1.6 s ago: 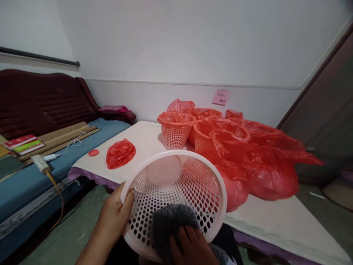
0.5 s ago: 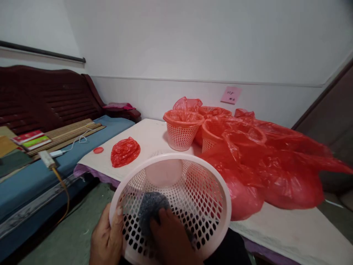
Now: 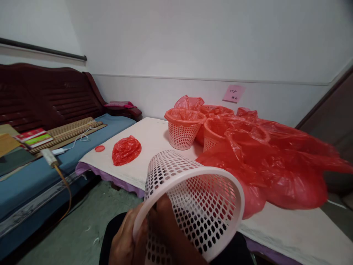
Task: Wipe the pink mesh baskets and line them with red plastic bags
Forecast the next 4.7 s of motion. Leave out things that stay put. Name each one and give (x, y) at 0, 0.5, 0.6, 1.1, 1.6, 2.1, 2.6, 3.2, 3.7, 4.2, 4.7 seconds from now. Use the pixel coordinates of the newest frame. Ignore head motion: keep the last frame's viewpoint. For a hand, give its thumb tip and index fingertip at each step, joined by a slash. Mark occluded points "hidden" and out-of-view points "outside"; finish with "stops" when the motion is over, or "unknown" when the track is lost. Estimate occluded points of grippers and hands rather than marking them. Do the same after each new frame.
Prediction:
pale pink mesh basket: (185, 206) (186, 208) (185, 206) (181, 208) (179, 200) (178, 199) (191, 207) (193, 209) (190, 212) (183, 210) (181, 188)
dark grey cleaning cloth: (154, 208) (159, 202) (159, 200) (174, 223) (174, 218) (147, 207) (158, 200) (165, 201) (160, 221) (159, 213) (158, 204)
left hand: (144, 223)/(146, 206) (142, 221)/(145, 204) (140, 217)/(144, 202) (135, 200)/(139, 190) (140, 179)/(142, 174) (133, 206)/(132, 194) (142, 214)/(143, 200) (146, 218)/(148, 207) (142, 213)/(143, 205) (139, 194)/(139, 183) (145, 202)/(141, 191)

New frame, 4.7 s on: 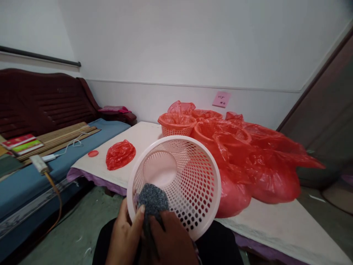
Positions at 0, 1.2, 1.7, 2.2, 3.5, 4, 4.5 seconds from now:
pale pink mesh basket: (173, 187) (182, 208) (179, 209) (174, 209) (177, 208) (181, 209) (178, 211)
dark grey cleaning cloth: (152, 204) (159, 200) (163, 223) hidden hidden (157, 208) (164, 225)
left hand: (139, 201)/(135, 191) (139, 219)/(141, 206) (134, 209)/(136, 203) (132, 191)/(134, 183) (137, 216)/(138, 204) (137, 221)/(139, 205) (133, 210)/(135, 201)
right hand: (151, 241)/(149, 219) (162, 207)/(155, 195) (171, 239)/(168, 240) unknown

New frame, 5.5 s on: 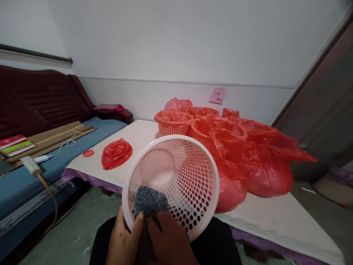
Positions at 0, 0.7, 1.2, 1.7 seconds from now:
pale pink mesh basket: (170, 187) (178, 208) (177, 207) (171, 206)
dark grey cleaning cloth: (150, 204) (159, 196) (155, 200) (192, 204)
left hand: (138, 208)/(132, 196) (135, 216)/(137, 202) (132, 211)/(136, 201) (129, 201)/(128, 187)
right hand: (148, 249)/(146, 221) (159, 207)/(154, 195) (161, 221)/(154, 211) (213, 221)/(201, 219)

